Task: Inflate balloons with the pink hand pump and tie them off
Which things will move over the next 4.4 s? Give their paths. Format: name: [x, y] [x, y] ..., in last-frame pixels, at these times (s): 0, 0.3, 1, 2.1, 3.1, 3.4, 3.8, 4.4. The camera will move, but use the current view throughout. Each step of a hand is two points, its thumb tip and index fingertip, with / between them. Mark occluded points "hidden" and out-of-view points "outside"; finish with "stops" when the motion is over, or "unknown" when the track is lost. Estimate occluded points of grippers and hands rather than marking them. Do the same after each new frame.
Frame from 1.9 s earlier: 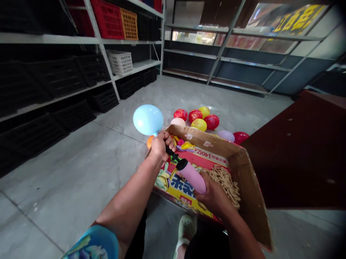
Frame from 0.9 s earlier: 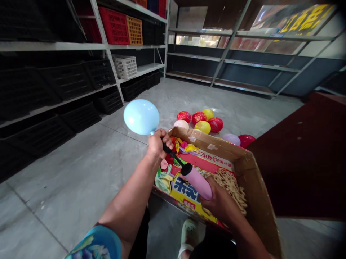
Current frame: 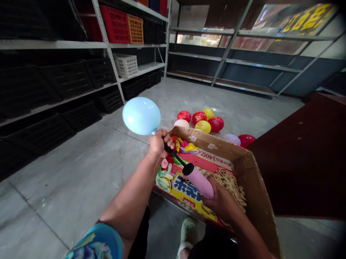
light blue balloon: [142, 116] [148, 119] [136, 115] [146, 116] [151, 118] [162, 120] [142, 116] [148, 115]
pink hand pump: [196, 178] [196, 180] [200, 181] [201, 182] [197, 181] [194, 175] [202, 183] [197, 178]
left hand: [167, 134]/[163, 136] [170, 136]/[165, 138] [165, 132]/[160, 134] [170, 136]/[166, 137] [175, 139]/[171, 140] [182, 143]/[179, 145] [169, 135]/[165, 137] [174, 137]/[170, 139]
right hand: [205, 196]/[203, 186] [207, 199]/[204, 188] [211, 201]/[207, 192] [212, 203]/[208, 193] [208, 201]/[204, 191] [203, 196]/[200, 184] [212, 203]/[208, 194] [206, 198]/[205, 191]

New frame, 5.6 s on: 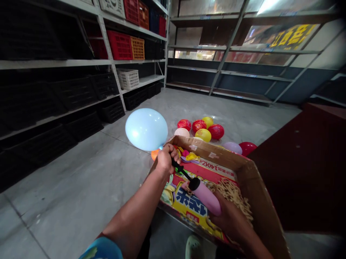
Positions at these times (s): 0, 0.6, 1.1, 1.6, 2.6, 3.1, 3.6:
light blue balloon: [146, 129] [147, 123] [163, 133] [139, 123] [146, 128] [144, 121] [165, 131]
left hand: [174, 148]/[170, 150] [173, 145]/[170, 148] [184, 155]/[181, 157] [170, 144]/[166, 145] [176, 148]/[172, 151] [175, 146]/[171, 148] [187, 155]/[184, 157]

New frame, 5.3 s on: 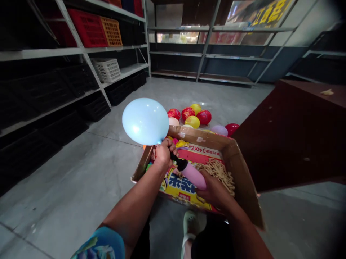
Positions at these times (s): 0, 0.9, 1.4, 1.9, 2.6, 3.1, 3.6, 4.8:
light blue balloon: [145, 122] [150, 111] [209, 133] [213, 130] [194, 114] [188, 117] [188, 122] [197, 126]
pink hand pump: [189, 172] [187, 176] [191, 193] stops
tan rubber band: hidden hidden hidden hidden hidden hidden [215, 161] [191, 153]
left hand: [171, 142]/[169, 144] [173, 145]/[172, 145] [184, 158]/[183, 156] [190, 164]/[188, 160] [188, 150]/[183, 153] [179, 143]/[178, 146] [184, 145]/[186, 146] [184, 149]/[185, 154]
right hand: [199, 190]/[197, 178] [182, 177]/[182, 175] [184, 162]/[177, 157] [187, 156]/[183, 153] [197, 166]/[195, 155] [225, 185]/[225, 185] [218, 159]/[219, 160] [197, 154]/[201, 156]

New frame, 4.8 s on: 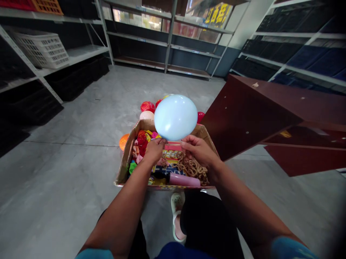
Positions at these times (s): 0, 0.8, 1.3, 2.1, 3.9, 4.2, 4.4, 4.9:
light blue balloon: [176, 117] [163, 121] [182, 122] [168, 122] [153, 124] [154, 125] [159, 117] [159, 121]
tan rubber band: [174, 144] [169, 148] [166, 146] [162, 144] [166, 143] stops
left hand: [166, 141]/[168, 145] [169, 144]/[168, 143] [166, 141]/[163, 140] [161, 139]/[160, 145] [163, 142]/[164, 145] [165, 140]/[166, 144] stops
right hand: [180, 143]/[183, 145] [173, 150]/[174, 150] unknown

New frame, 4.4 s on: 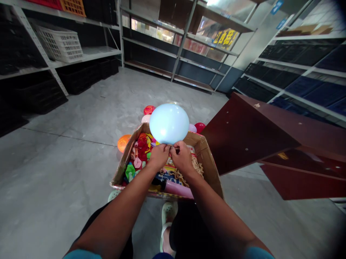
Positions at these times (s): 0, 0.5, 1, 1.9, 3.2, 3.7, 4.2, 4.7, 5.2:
light blue balloon: [169, 124] [170, 127] [168, 127] [163, 123] [186, 100] [175, 124] hidden hidden hidden
yellow balloon: hidden hidden hidden hidden hidden [159, 141] [166, 139] [170, 145] [159, 143]
left hand: [168, 145]/[169, 150] [167, 145]/[168, 150] [167, 146]/[169, 151] [175, 149]/[174, 156] [143, 131]/[142, 130] [143, 132]/[141, 131] [155, 139]/[154, 138] [177, 155]/[174, 157] [159, 138]/[167, 138]
right hand: [173, 148]/[174, 149] [170, 147]/[172, 147] [170, 147]/[170, 148] [179, 146]/[178, 147] [202, 118]/[202, 120] [163, 141]/[162, 140] [168, 136]/[166, 138] [173, 151]/[170, 148] [177, 194]/[174, 188]

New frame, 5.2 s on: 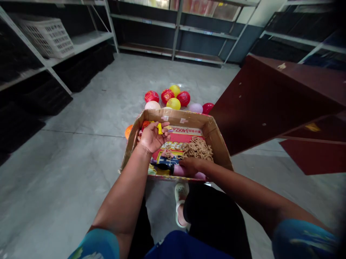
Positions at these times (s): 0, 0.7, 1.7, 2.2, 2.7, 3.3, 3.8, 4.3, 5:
pink hand pump: [181, 170] [182, 154] [179, 150] [176, 153] [170, 148] [179, 153] [170, 150] [173, 153] [182, 157]
yellow balloon: [160, 129] [144, 123] [145, 127] [151, 130] [137, 126] [119, 120] [118, 122] [116, 124] [100, 124]
left hand: [159, 123]/[168, 123] [147, 119]/[152, 116] [158, 122]/[155, 118] [153, 118]/[156, 124] [144, 116]/[146, 128] [142, 117]/[139, 127] unknown
right hand: [185, 177]/[182, 172] [184, 164]/[180, 150] [181, 159]/[180, 152] [178, 162]/[178, 152] [174, 166]/[174, 147] [188, 170]/[187, 155] [183, 167]/[181, 153] [183, 167]/[180, 155] [193, 171]/[187, 162]

